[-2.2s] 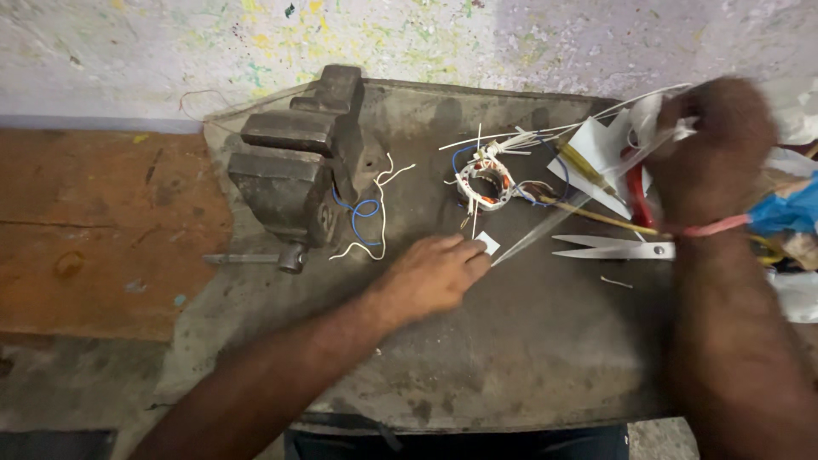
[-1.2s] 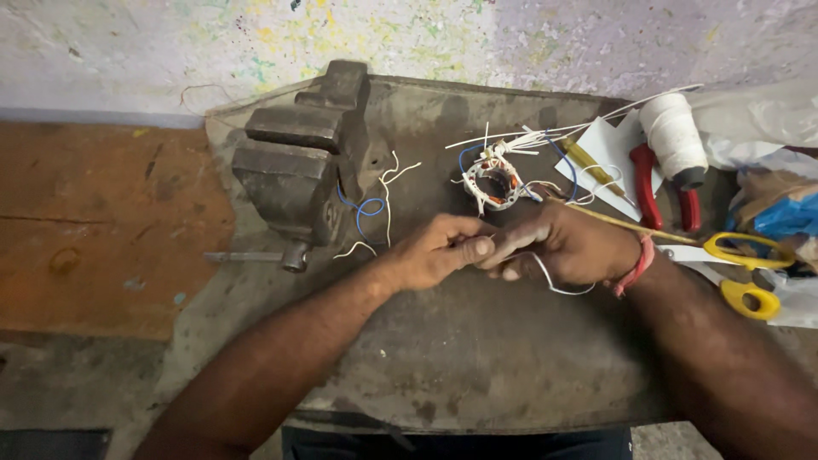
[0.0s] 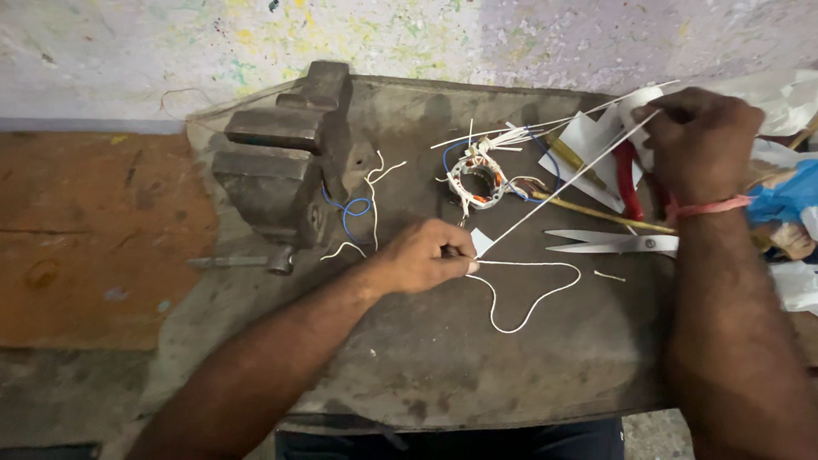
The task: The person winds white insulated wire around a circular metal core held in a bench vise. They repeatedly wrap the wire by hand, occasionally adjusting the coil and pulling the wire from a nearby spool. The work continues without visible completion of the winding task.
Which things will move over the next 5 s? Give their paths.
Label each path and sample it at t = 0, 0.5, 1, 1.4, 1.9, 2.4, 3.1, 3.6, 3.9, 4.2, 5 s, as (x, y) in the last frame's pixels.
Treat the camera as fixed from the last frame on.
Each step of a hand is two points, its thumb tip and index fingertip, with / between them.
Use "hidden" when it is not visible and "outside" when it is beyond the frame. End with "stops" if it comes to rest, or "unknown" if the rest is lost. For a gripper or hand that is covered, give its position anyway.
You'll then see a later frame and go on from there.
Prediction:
white binding thread: (530, 275) (526, 297) (520, 316) (493, 304) (510, 304) (504, 303) (505, 303) (509, 305) (506, 306) (500, 307) (501, 310)
thin looped wire needle: (463, 220) hidden hidden hidden hidden hidden hidden (459, 220) (438, 198) (437, 180) (440, 203)
left hand: (472, 267)/(471, 263) (474, 233)/(487, 235) (470, 244)/(481, 243) (468, 242)/(475, 244) (471, 247)/(467, 250) (472, 251)/(467, 253) (467, 255)/(463, 255) (467, 261)/(460, 258) (468, 262)/(461, 260) (467, 253)/(460, 254) (469, 271)/(459, 267)
right hand: (646, 114)/(654, 108) (509, 237)/(493, 232) (508, 278)/(472, 274) (512, 306)/(491, 318) (523, 267)/(500, 259) (466, 236)/(472, 232) (477, 215)/(461, 190) (476, 218)/(459, 201) (452, 206)/(458, 190) (450, 198)/(468, 187) (458, 206)/(473, 199)

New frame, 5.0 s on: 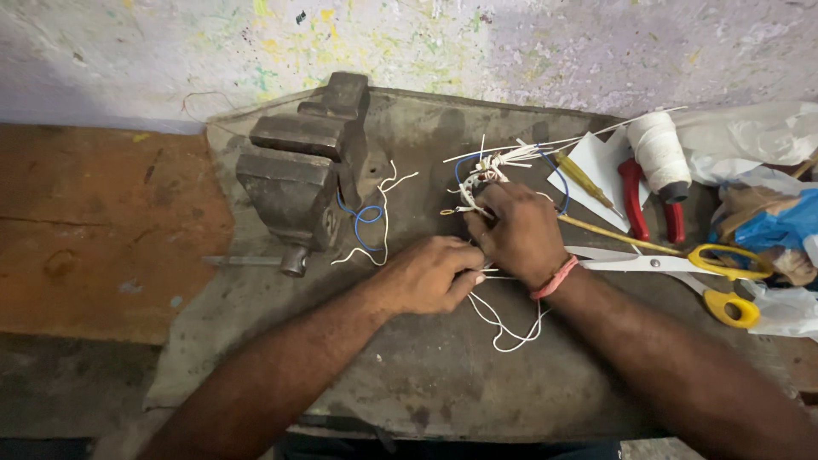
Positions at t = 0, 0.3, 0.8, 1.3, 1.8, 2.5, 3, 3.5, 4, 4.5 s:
white binding thread: (507, 319) (507, 319) (504, 317) (504, 318) (510, 297) stops
left hand: (477, 280)/(467, 275) (478, 273)/(467, 269) (471, 262)/(464, 261) (472, 257)/(476, 256) (457, 228)/(456, 205) (466, 230)/(464, 226) (467, 234)/(464, 214) (469, 228)/(463, 208) (470, 225)/(472, 210) (469, 231)/(476, 215)
right hand: (468, 216)/(483, 209) (468, 213)/(482, 212) (469, 219)/(485, 214) (484, 236)/(477, 223) (499, 239)/(492, 233) (503, 240)/(497, 234) (502, 242)/(498, 235) (500, 245)/(498, 236) (495, 252)/(490, 248) (494, 252)/(486, 241)

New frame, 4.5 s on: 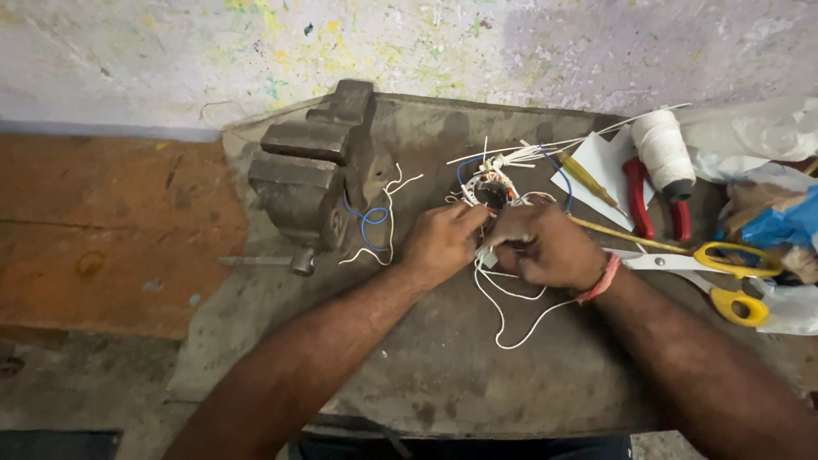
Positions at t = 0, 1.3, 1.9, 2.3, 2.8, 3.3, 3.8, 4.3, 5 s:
white binding thread: (514, 299) (526, 287) (523, 284) (523, 283) (526, 219) (537, 160) (490, 228) (532, 167) (532, 178)
left hand: (476, 232)/(483, 216) (478, 223)/(481, 217) (471, 240)/(480, 227) (471, 240)/(477, 230) (469, 245)/(477, 231) (471, 243)/(475, 233) (471, 241)/(475, 231) (473, 238)/(480, 225) (485, 218)/(485, 202)
right hand: (501, 252)/(492, 242) (526, 169)/(530, 164) (524, 204)/(505, 192) (515, 197)/(507, 186) (563, 174)/(545, 152) (594, 116)/(591, 107) (500, 208)/(493, 203) (580, 127)/(561, 131) (552, 163)/(542, 171)

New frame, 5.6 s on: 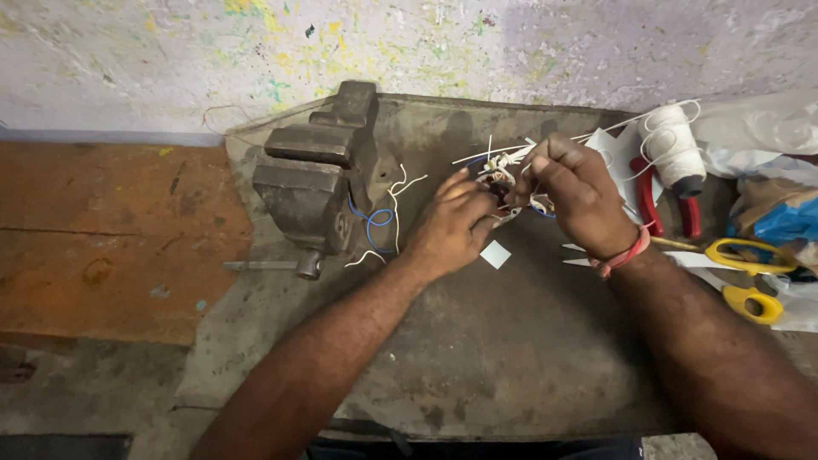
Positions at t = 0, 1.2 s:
white binding thread: (532, 160) (551, 149)
right hand: (539, 163)/(528, 179) (496, 214)/(502, 227)

